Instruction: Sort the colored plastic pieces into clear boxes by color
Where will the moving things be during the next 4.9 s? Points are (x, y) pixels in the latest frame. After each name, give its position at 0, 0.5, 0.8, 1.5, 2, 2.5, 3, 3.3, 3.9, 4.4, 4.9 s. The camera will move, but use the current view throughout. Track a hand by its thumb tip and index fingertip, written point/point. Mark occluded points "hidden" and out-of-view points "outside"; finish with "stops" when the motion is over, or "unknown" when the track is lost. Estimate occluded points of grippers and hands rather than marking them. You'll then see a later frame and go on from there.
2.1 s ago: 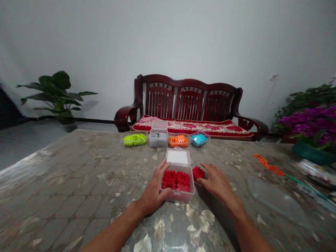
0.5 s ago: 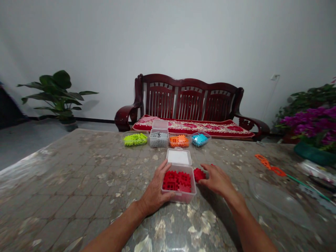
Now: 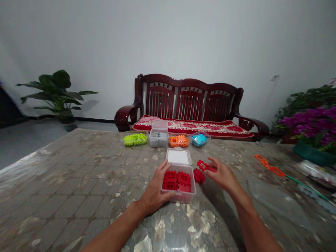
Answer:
red plastic gear piece: hidden hidden hidden (210, 169) (202, 172) (206, 165) (175, 174) hidden hidden hidden hidden
red plastic gear piece: (199, 177) (199, 177) (199, 177) (199, 177) (199, 177) (199, 177) (199, 177) (199, 177) (200, 173) (180, 175) hidden
right hand: (205, 171)/(205, 158) (198, 177)/(191, 168) (202, 177)/(200, 167) (211, 171)/(211, 162) (200, 178)/(200, 166) (204, 168)/(206, 158) (180, 179)/(173, 164) (199, 167)/(195, 160) (201, 177)/(202, 164) (195, 173)/(191, 160) (213, 174)/(215, 164)

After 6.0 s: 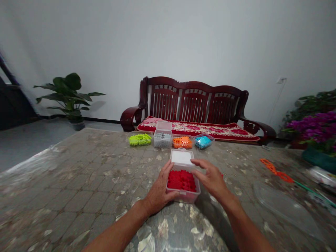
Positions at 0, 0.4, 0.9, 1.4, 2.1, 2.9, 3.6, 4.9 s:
clear hinged box of red pieces: (183, 183) (183, 183) (183, 183) (183, 183) (184, 181) (210, 170) (224, 161) (231, 156)
red plastic gear piece: hidden (216, 174) (200, 168) hidden hidden hidden hidden hidden
left hand: (179, 192)/(172, 164) (179, 191)/(173, 163) (180, 191)/(171, 162) (180, 191)/(171, 162) (180, 190)/(171, 162) (206, 177)/(198, 157) (213, 169)/(211, 160) (146, 149)/(148, 142)
right hand: (194, 170)/(189, 161) (217, 177)/(217, 168) (204, 175)/(202, 161) (202, 176)/(198, 169) (204, 168)/(200, 166) (238, 173)/(233, 171) (224, 175)/(218, 178) (219, 171)/(213, 169)

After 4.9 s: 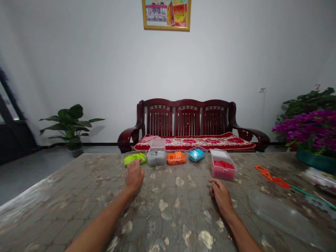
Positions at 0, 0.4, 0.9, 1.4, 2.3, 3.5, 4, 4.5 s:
clear tub of lime green pieces: (135, 159) (137, 159) (139, 169) (183, 193) (192, 195) (187, 196) stops
clear plastic lid: (278, 215) (278, 215) (278, 215) (274, 211) (228, 196) (186, 188) (185, 187) (188, 185)
left hand: (141, 168)/(143, 161) (133, 164)/(136, 160) (135, 174)/(136, 174) (180, 203)/(182, 204) (180, 197)/(184, 186) (176, 190)/(177, 178) (178, 189)/(176, 174) (177, 185)/(175, 173)
right hand: (212, 183)/(208, 182) (212, 184)/(208, 183) (210, 179)/(211, 176) (268, 226)/(254, 191) (232, 211)/(222, 176) (191, 188)/(190, 175) (191, 187)/(190, 175) (198, 185)/(195, 173)

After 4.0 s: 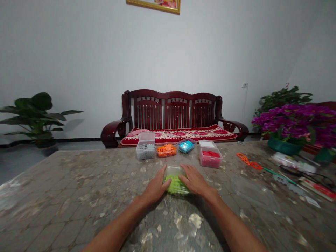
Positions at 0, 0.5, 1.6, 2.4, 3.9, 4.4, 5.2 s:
clear plastic lid: (176, 177) (179, 175) (180, 172) (167, 156) (168, 158) (178, 176) (180, 179)
left hand: (169, 180)/(167, 166) (168, 176)/(165, 165) (168, 171)/(167, 164) (161, 164)/(158, 165) (159, 168)/(155, 164) (164, 172)/(165, 164) (176, 179)/(176, 168)
right hand: (181, 176)/(180, 166) (188, 174)/(185, 163) (193, 163)/(191, 158) (190, 175)/(186, 171) (179, 177)/(176, 176) (187, 182)/(188, 163) (183, 198)/(183, 171)

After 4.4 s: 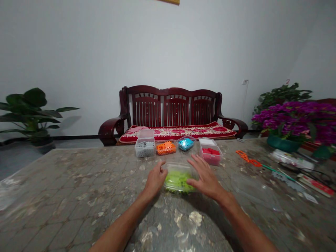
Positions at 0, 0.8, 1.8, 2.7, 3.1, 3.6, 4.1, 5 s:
clear tub of lime green pieces: (178, 183) (178, 183) (178, 183) (178, 183) (178, 183) (178, 183) (195, 183) (222, 195)
clear plastic lid: (178, 174) (180, 177) (181, 176) (195, 180) (197, 180) (188, 177) (164, 171) hidden
clear plastic lid: (257, 191) (257, 191) (257, 191) (257, 191) (258, 191) (208, 162) (203, 179) (228, 191)
left hand: (164, 171)/(165, 162) (176, 177)/(176, 166) (170, 175)/(171, 165) (182, 187)/(176, 176) (187, 192)/(187, 182) (188, 178)/(187, 174) (153, 172)/(152, 165) unknown
right hand: (188, 180)/(188, 161) (183, 196)/(183, 168) (189, 179)/(188, 165) (226, 181)/(227, 172) (236, 184)/(232, 176) (204, 185)/(197, 180) (186, 195)/(186, 172) (209, 202)/(204, 183)

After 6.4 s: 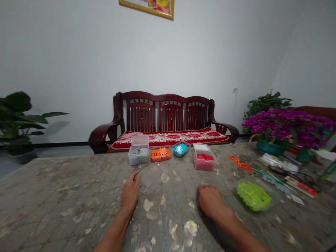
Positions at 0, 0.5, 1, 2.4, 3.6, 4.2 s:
clear hinged box of red pieces: (204, 159) (203, 158) (202, 166) (185, 182) (185, 174) (185, 173)
clear plastic lid: (152, 177) (147, 178) (130, 183) (120, 184) stops
left hand: (139, 176)/(139, 173) (160, 187)/(164, 175) (148, 187)/(152, 182) (181, 164)/(180, 159) (175, 168)/(177, 162) (176, 168)/(176, 162)
right hand: (204, 194)/(199, 193) (204, 169)/(199, 159) (200, 170)/(194, 167) (196, 177)/(188, 174) (180, 185)/(178, 172) (183, 184)/(178, 172)

